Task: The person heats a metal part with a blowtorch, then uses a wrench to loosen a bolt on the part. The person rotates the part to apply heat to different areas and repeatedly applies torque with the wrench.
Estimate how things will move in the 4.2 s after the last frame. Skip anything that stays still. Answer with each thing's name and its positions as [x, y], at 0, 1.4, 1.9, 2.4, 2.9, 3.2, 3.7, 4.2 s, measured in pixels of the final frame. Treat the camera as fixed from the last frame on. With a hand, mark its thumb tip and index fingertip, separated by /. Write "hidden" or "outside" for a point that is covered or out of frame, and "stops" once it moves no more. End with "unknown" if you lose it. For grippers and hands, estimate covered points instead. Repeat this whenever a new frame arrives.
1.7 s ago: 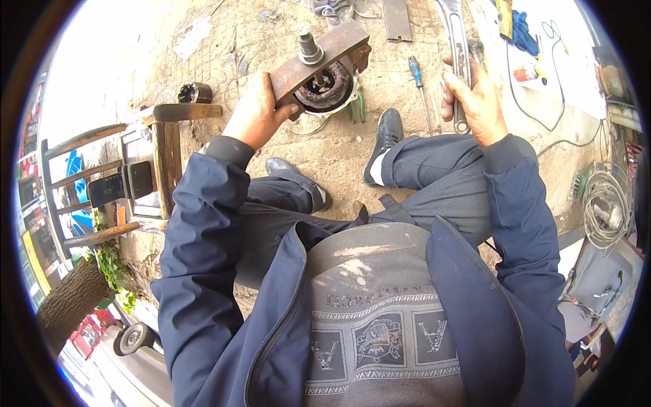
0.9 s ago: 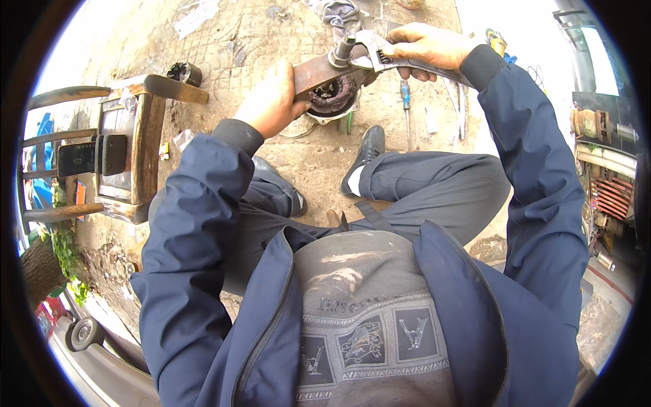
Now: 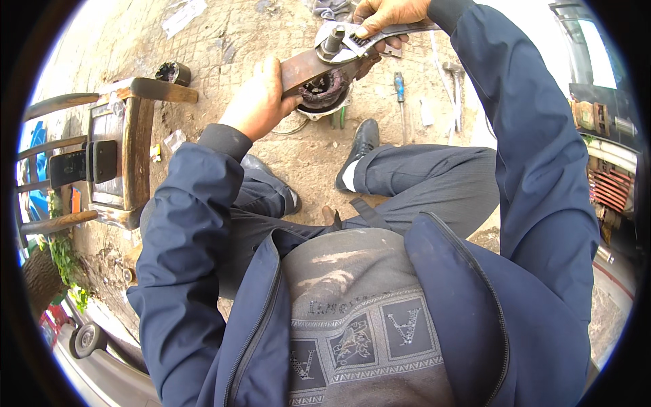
large silver adjustable wrench: [389, 32] [390, 10] [176, 148] [413, 60] [310, 20] [406, 40] [309, 26] [375, 123]
left hand: [294, 97]/[277, 68] [309, 83]/[282, 65] [311, 83]/[290, 61] [313, 82]/[286, 65] [307, 83]/[282, 68] [312, 82]/[285, 66] stops
right hand: [360, 40]/[364, 42] outside [202, 122]/[190, 111] [470, 103]/[465, 67] outside [464, 54]/[462, 27] outside [414, 190]/[387, 176]

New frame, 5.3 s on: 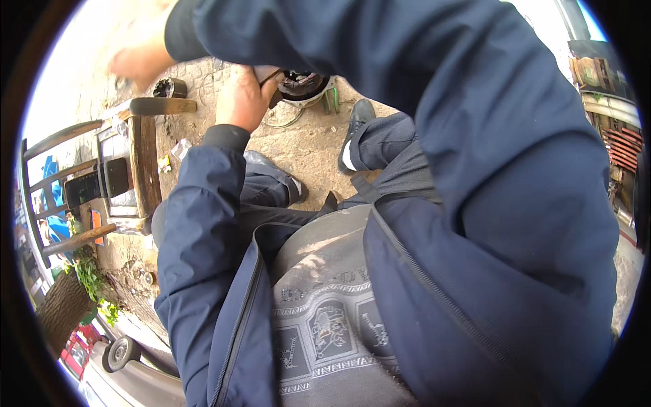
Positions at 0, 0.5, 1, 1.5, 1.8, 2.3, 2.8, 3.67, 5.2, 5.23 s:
large silver adjustable wrench: hidden [375, 42] [261, 75] [328, 20] [324, 108] [336, 3] [189, 164] [170, 150] [310, 118] [278, 114]
rusty steel puller with threaded bolt: [267, 74] [279, 59] [287, 39] [287, 54] [291, 53] [302, 47] [322, 29] hidden [297, 47] [292, 50]
left hand: [277, 80]/[256, 65] [273, 79]/[247, 65] [253, 90]/[249, 78] [277, 79]/[249, 69] [276, 78]/[251, 71] [285, 72]/[258, 63] [289, 72]/[263, 58] [285, 73]/[259, 58] stops
right hand: [140, 90]/[131, 75] [434, 66]/[434, 36] [180, 127]/[149, 112] outside [363, 169]/[328, 155] outside [216, 125]/[193, 115] [208, 102]/[168, 108] [354, 145]/[312, 138] [311, 157]/[271, 155]

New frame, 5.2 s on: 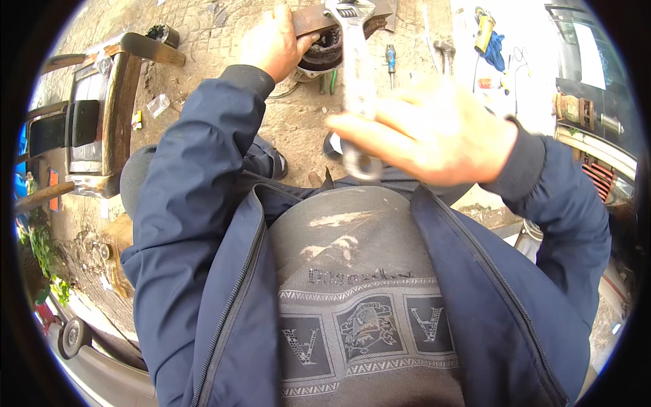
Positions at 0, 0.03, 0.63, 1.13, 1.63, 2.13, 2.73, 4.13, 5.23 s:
large silver adjustable wrench: [358, 81] [328, 65] [376, 11] [201, 4] [403, 57] outside [250, 141] [275, 11] [251, 19]
rusty steel puller with threaded bolt: [331, 16] [325, 17] [329, 17] [312, 23] [331, 17] [336, 15] [366, 1] [329, 20] [329, 20]
left hand: [312, 33]/[287, 16] [311, 33]/[286, 16] [313, 37]/[286, 21] [305, 41]/[283, 25] [311, 40]/[283, 23] [309, 38]/[285, 22] [310, 38]/[284, 20] [272, 22]/[254, 21] [258, 22]/[243, 26]
right hand: [393, 119]/[359, 101] [351, 120]/[312, 107] [478, 26]/[487, 6] outside [460, 119]/[449, 87] outside [256, 108]/[214, 100] [433, 39]/[431, 33] [430, 37]/[428, 34]

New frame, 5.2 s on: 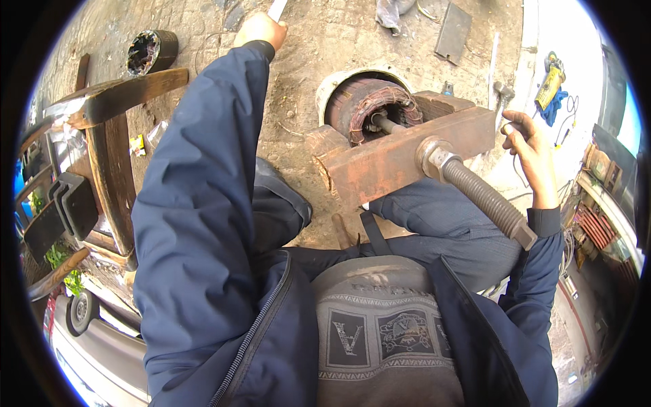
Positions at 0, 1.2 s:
large silver adjustable wrench: [277, 10] [525, 179]
left hand: [286, 23]/[265, 25] [309, 55]/[301, 44]
right hand: [508, 129]/[504, 115] [574, 141]/[558, 121]

